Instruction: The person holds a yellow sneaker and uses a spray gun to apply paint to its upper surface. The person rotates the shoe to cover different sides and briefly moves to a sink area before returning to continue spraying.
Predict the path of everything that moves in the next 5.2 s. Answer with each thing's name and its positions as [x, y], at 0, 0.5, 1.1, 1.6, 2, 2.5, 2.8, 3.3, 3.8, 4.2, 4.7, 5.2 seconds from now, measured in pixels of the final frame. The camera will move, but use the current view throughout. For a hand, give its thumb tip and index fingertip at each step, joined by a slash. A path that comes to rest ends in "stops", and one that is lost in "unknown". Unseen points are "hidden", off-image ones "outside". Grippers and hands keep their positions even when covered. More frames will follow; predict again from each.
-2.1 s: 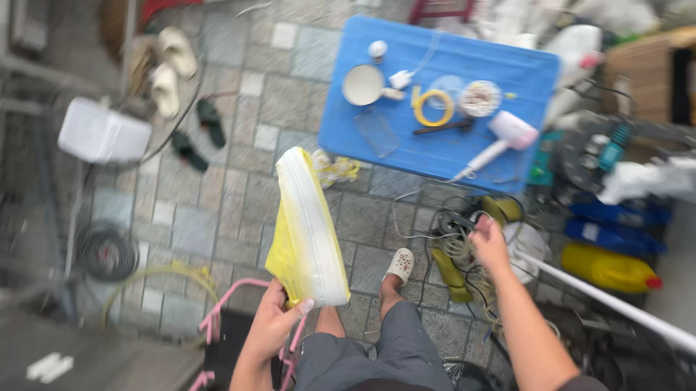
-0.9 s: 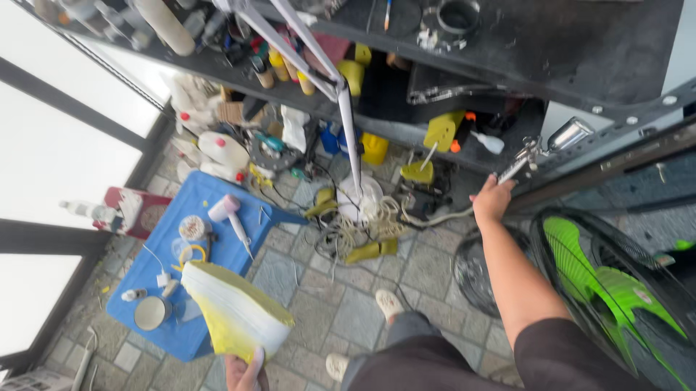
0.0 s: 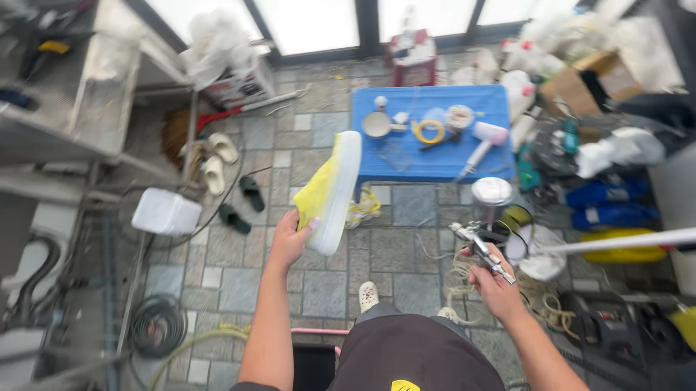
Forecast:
yellow sneaker with white sole: [329, 192] [306, 214] [301, 213] [297, 217] [294, 220] [287, 217] [285, 219] [289, 217] [299, 214] stops
metal spray gun: [482, 230] [406, 195] [377, 187] [372, 229] [365, 219] [357, 228] [358, 246] [359, 232] [379, 186] [366, 222] [365, 253] [363, 229]
round metal spray gun cup lid: [492, 190] [394, 155] [351, 152] [341, 198] [336, 189] [326, 201] [323, 221] [326, 205] [361, 148] [338, 192] [329, 227] [338, 202]
left hand: [318, 221]/[314, 212] [293, 247]/[283, 236] [291, 252]/[282, 246] [288, 249]/[281, 239] [286, 250]/[279, 243] [284, 244]/[276, 236] [283, 245]/[274, 237] [285, 246]/[278, 238] [292, 250]/[284, 242] [290, 247]/[283, 239] [290, 237]/[282, 233] [300, 235]/[291, 237]
right hand: [473, 264]/[465, 252] [399, 222]/[399, 224] [372, 211]/[386, 211] [381, 256]/[398, 261] [374, 244]/[382, 245] [363, 249]/[374, 248] [372, 270]/[379, 270] [367, 258]/[377, 259] [371, 204]/[388, 208] [369, 247]/[382, 250] [371, 281]/[381, 280] [368, 251]/[376, 244]

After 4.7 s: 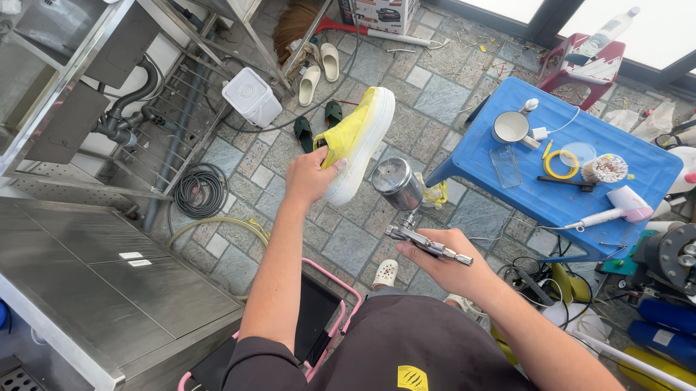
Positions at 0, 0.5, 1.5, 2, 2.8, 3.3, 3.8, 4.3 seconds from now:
yellow sneaker with white sole: [357, 141] [361, 143] [359, 139] [359, 163] [360, 201] [363, 231] [367, 233] [371, 236]
metal spray gun: [410, 220] [423, 198] [424, 231] [442, 208] [431, 223] [430, 227] [432, 232] [438, 237]
round metal spray gun cup lid: [391, 175] [417, 157] [415, 187] [440, 174] [412, 199] [414, 203] stops
left hand: [344, 161]/[338, 153] [354, 166]/[344, 163] [355, 159]/[342, 163] [364, 156]/[343, 156] [418, 221]/[397, 188] [419, 221]/[402, 194] [418, 223]/[403, 203] [412, 226]/[413, 208]
right hand: [401, 248]/[409, 253] [415, 220]/[426, 219] [415, 261]/[433, 271] [431, 227]/[443, 228] [436, 244]/[439, 229] [432, 249]/[437, 236] stops

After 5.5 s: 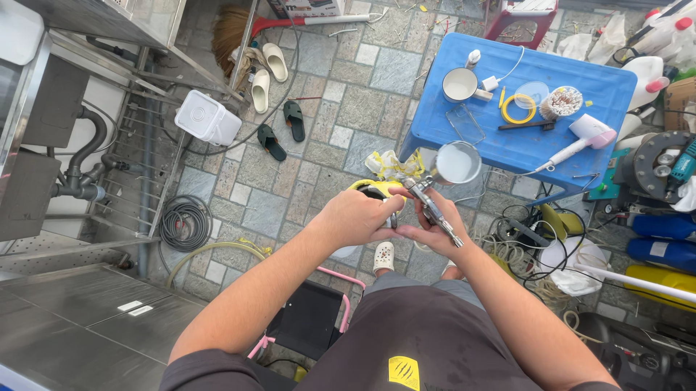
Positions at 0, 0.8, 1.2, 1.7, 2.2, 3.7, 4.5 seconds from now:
yellow sneaker with white sole: [364, 193] [375, 197] [377, 198] [377, 202] [357, 227] [324, 207] [360, 154]
metal spray gun: [434, 193] [448, 196] [446, 207] [450, 205] [432, 218] [484, 205] [476, 204]
round metal spray gun cup lid: [389, 215] [410, 215] [407, 218] [400, 219] [386, 208] [497, 167] [454, 162]
left hand: [398, 235]/[393, 206] [400, 234]/[403, 194] [400, 236]/[403, 199] [400, 238]/[397, 200] [392, 227]/[376, 192] [340, 190]/[314, 186] [349, 182]/[340, 179]
right hand: [399, 234]/[403, 191] [424, 232]/[425, 208] [413, 241]/[417, 200] [418, 229]/[415, 200] [417, 233]/[425, 226] [465, 220]/[465, 218] [469, 230]/[480, 235]

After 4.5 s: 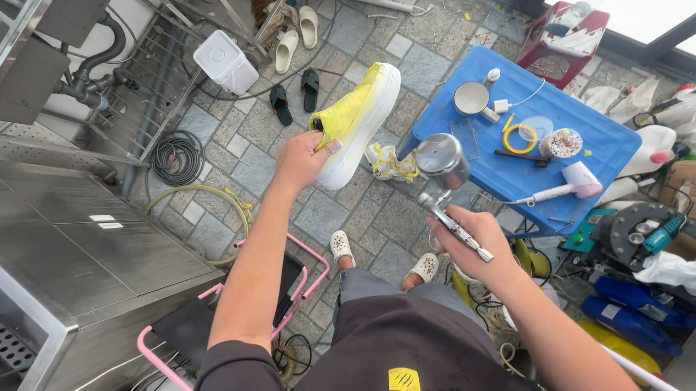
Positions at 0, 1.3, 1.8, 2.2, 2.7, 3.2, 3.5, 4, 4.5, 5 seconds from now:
metal spray gun: [445, 200] [389, 199] [404, 187] [399, 179] [389, 197] [405, 179] [390, 184] [386, 201] [407, 180] [378, 200]
round metal spray gun cup lid: [437, 153] [382, 152] [400, 134] [392, 132] [376, 149] [398, 128] [380, 142] [373, 153] [402, 129] [362, 160]
left hand: [337, 144]/[333, 141] [348, 143]/[344, 134] [347, 147]/[346, 135] [347, 148]/[345, 135] [345, 151]/[345, 137] [345, 153]/[347, 138] [347, 148]/[344, 136] [341, 149]/[341, 138] [337, 160]/[342, 147] [334, 159]/[340, 146]
right hand: [429, 222]/[439, 231] [378, 224]/[385, 238] [391, 207]/[394, 217] [384, 197]/[397, 210] [374, 221]/[383, 234] [392, 199]/[397, 208] [381, 206]/[389, 210] [370, 223]/[379, 238] [394, 202]/[400, 215] [374, 221]/[387, 224]

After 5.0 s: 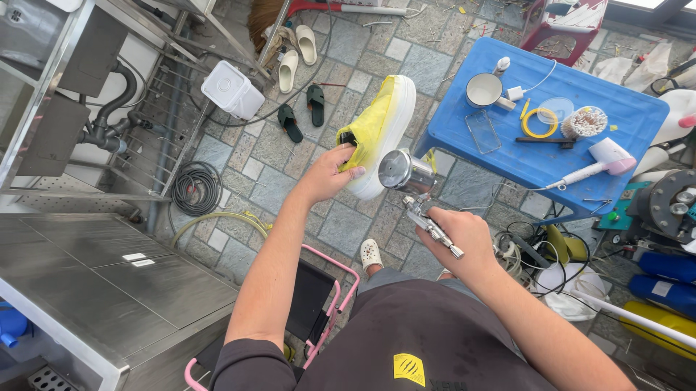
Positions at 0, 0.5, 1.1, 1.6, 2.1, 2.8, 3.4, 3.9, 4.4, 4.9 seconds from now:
yellow sneaker with white sole: [380, 133] [377, 142] [363, 172] [359, 183] [371, 168] [384, 179] [415, 201] stops
metal spray gun: [418, 205] [422, 207] [471, 180] [513, 197] [521, 210] [520, 218] [499, 229] [488, 227] stops
round metal spray gun cup lid: [395, 168] [402, 164] [493, 130] [547, 152] [553, 174] [553, 191] [517, 207] [496, 201] stops
left hand: [362, 171]/[365, 157] [362, 171]/[364, 161] [358, 181]/[361, 162] [353, 186]/[354, 175] [389, 179]/[371, 153] [403, 198]/[397, 162] [432, 214]/[447, 186] [427, 213]/[442, 185] [425, 210]/[440, 183] [426, 211]/[440, 193]
right hand: [417, 227]/[430, 228] [415, 233]/[424, 241] [449, 209]/[450, 212] [498, 233]/[496, 233] [495, 241]/[506, 242] [488, 241]/[488, 222] [471, 234]/[474, 227] [463, 231]/[466, 228] stops

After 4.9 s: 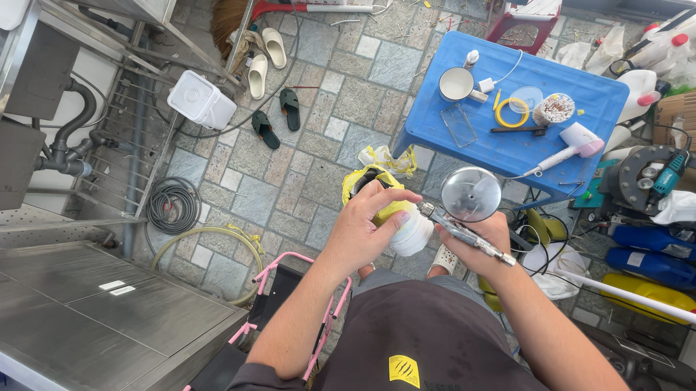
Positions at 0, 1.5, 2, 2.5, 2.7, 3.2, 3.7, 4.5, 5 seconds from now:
yellow sneaker with white sole: [391, 210] [375, 194] [376, 195] [372, 196] [370, 196] [372, 195] [350, 203] [191, 280] [111, 196]
metal spray gun: [465, 220] [464, 217] [449, 209] [443, 207] [440, 210] [445, 201] [432, 195] [198, 119] outside
round metal spray gun cup lid: [471, 193] [475, 184] [450, 171] [441, 169] [436, 174] [447, 158] [437, 150] [176, 60] outside
left hand: [405, 217]/[417, 198] [380, 189]/[391, 173] [383, 192]/[395, 173] [381, 191]/[394, 175] [379, 192]/[392, 174] [379, 190]/[396, 171] [346, 199]/[349, 172] [168, 269]/[167, 266] [83, 186]/[87, 187]
right hand: [441, 232]/[443, 227] [436, 227]/[444, 222] [427, 219]/[436, 222] [423, 219]/[432, 223] [421, 220]/[431, 217] [419, 219]/[430, 225] [406, 222]/[414, 218] [186, 148]/[198, 151] [14, 8]/[33, 21]

